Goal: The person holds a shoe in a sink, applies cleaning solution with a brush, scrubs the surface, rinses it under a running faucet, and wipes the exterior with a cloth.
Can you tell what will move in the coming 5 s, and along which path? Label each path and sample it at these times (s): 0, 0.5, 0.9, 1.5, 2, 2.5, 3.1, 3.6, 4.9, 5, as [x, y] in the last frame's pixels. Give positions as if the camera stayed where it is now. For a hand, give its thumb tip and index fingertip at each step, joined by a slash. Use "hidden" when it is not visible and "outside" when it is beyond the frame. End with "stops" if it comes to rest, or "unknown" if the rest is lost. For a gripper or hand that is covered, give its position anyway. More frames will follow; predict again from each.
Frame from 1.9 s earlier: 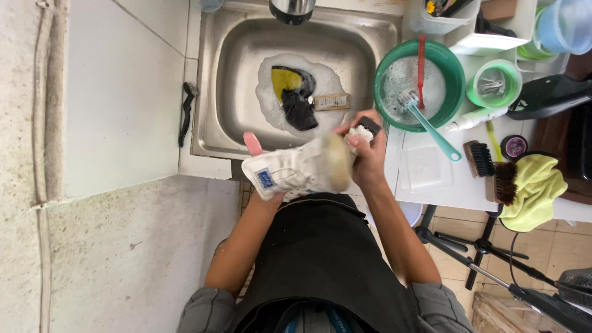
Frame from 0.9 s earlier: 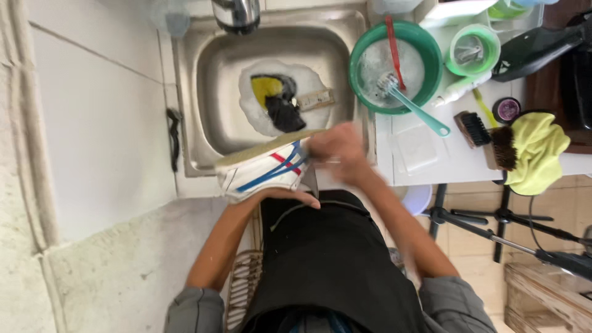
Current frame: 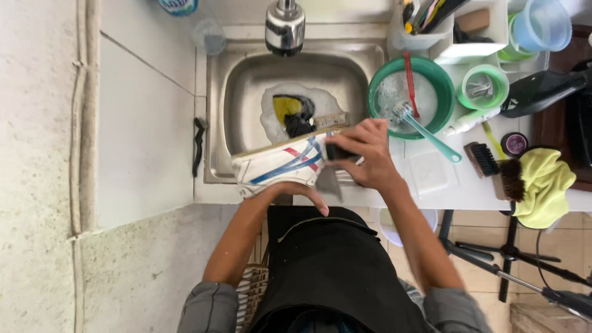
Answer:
white sneaker with blue and red stripes: [287, 164] [291, 154] [290, 148] [289, 169] [276, 176] [249, 156] [253, 135] [256, 129] [285, 144] [289, 148]
small dark scrubbing brush: [340, 152] [350, 142] [356, 135] [316, 157] [307, 160] [285, 155] [297, 140] [290, 128] [336, 142] [284, 169]
left hand: [327, 212]/[327, 181] [325, 210]/[321, 199] [318, 207]/[322, 213] [327, 215]/[314, 161] [267, 194]/[267, 165] [294, 207]/[296, 177] [271, 195]/[286, 177] [268, 150]/[264, 125] [281, 132]/[272, 151] [288, 129]/[280, 158]
right hand: [325, 165]/[325, 143] [300, 193]/[296, 196] [343, 146]/[348, 125] [304, 171]/[304, 149] [297, 172]/[298, 151] [288, 154]/[292, 143] [280, 150]/[290, 127] [283, 137]/[281, 116] [315, 153]/[330, 124] [280, 177]/[271, 158]

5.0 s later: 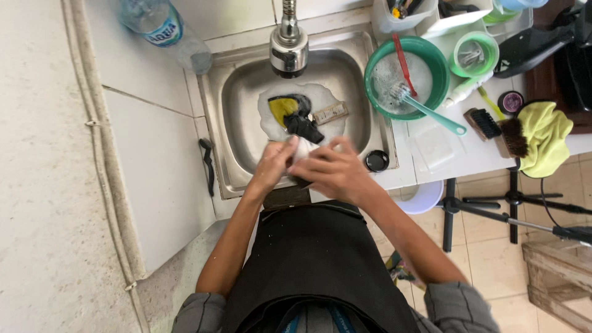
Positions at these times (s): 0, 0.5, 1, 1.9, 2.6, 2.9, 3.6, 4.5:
white sneaker with blue and red stripes: [301, 153] [300, 148] [305, 155] [307, 156] [315, 157] [318, 155] [313, 147] [315, 147]
small dark scrubbing brush: [303, 176] [311, 162] [323, 143] [337, 155] [318, 173] [329, 173] [340, 161] [350, 142]
left hand: [297, 135]/[294, 164] [305, 134]/[306, 150] [307, 141]/[310, 155] [310, 153]/[300, 164] [282, 147]/[326, 153] [282, 155]/[328, 153] [337, 176]/[325, 172] [335, 177]/[331, 168]
right hand: [300, 183]/[290, 169] [322, 172]/[302, 156] [315, 181]/[296, 171] [340, 171]/[320, 150] [320, 189]/[309, 173] [328, 179]/[321, 166] [333, 174]/[328, 154] [339, 151]/[340, 130]

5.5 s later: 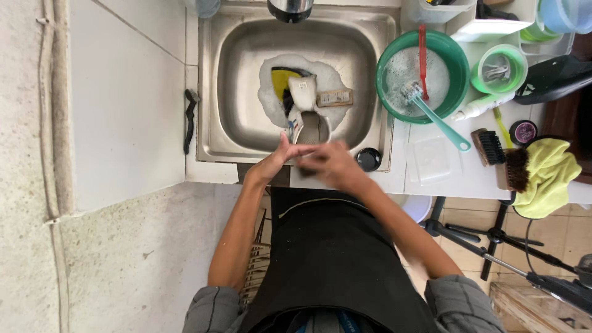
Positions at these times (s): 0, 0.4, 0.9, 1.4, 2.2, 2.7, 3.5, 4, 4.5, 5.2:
white sneaker with blue and red stripes: [308, 125] [307, 121] [307, 121] [285, 139] [287, 140] [288, 144] [286, 131] [285, 128] [288, 119] [285, 120]
small dark scrubbing brush: [308, 166] [338, 128] [328, 141] [333, 131] [301, 127] [296, 136] [287, 152] [265, 170] [270, 160] [276, 146]
left hand: [284, 130]/[319, 145] [311, 144]/[315, 143] [304, 188]/[296, 193] [226, 134]/[285, 119] [253, 124]/[296, 120] [276, 127]/[295, 126] [261, 125]/[288, 123] [260, 128]/[286, 128] [261, 120]/[289, 119] [253, 123]/[283, 118]
right hand: [311, 171]/[296, 160] [330, 137]/[332, 118] [329, 116]/[315, 117] [310, 150]/[316, 119] [290, 137]/[291, 116] [268, 167]/[262, 153] [289, 159]/[280, 142] [263, 183]/[257, 172] [278, 141]/[276, 128] [274, 156]/[263, 147]

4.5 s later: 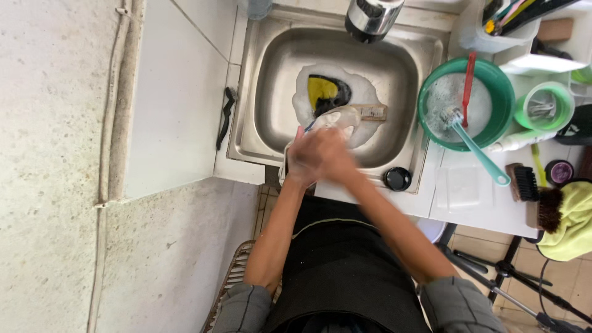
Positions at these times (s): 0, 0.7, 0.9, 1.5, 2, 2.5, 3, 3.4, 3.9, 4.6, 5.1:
white sneaker with blue and red stripes: [326, 130] [322, 130] [321, 145] [328, 148] [330, 147] [322, 150] [307, 132] [315, 131] [317, 123] [320, 128] [316, 130]
small dark scrubbing brush: [303, 168] [312, 155] [349, 143] [341, 165] [341, 165] [317, 144] [317, 133] [294, 183] [305, 155] [297, 156] [288, 164]
left hand: [298, 127]/[327, 130] [289, 129]/[320, 128] [281, 129]/[324, 129] [297, 127]/[341, 142] [286, 156]/[339, 143] [303, 126]/[326, 129] [279, 125]/[305, 130] [283, 119]/[291, 145] [288, 124]/[314, 121] [290, 133]/[312, 128] [290, 128]/[315, 123]
right hand: [315, 151]/[314, 138] [308, 165]/[299, 154] [337, 166]/[333, 126] [348, 182]/[328, 150] [339, 179]/[327, 160] [310, 158]/[303, 140] [305, 152]/[313, 144] [292, 195]/[276, 191] [306, 159]/[297, 151] [304, 149]/[296, 141] [285, 175]/[276, 162]

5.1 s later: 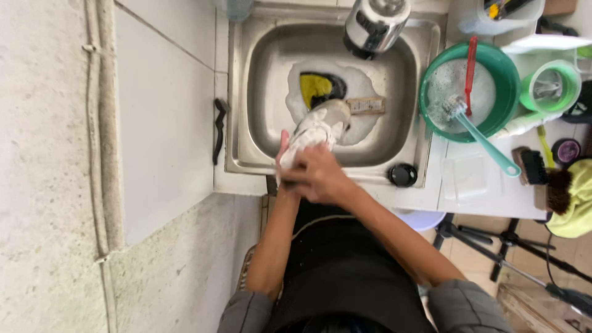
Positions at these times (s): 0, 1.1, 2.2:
white sneaker with blue and red stripes: [314, 134] [316, 134] [294, 124]
small dark scrubbing brush: [290, 178] [303, 154] [295, 151]
left hand: [287, 136]/[313, 127] [286, 134]/[313, 127] [262, 128]/[287, 116]
right hand: [289, 188]/[278, 177] [311, 154]/[313, 142] [296, 151]/[301, 136]

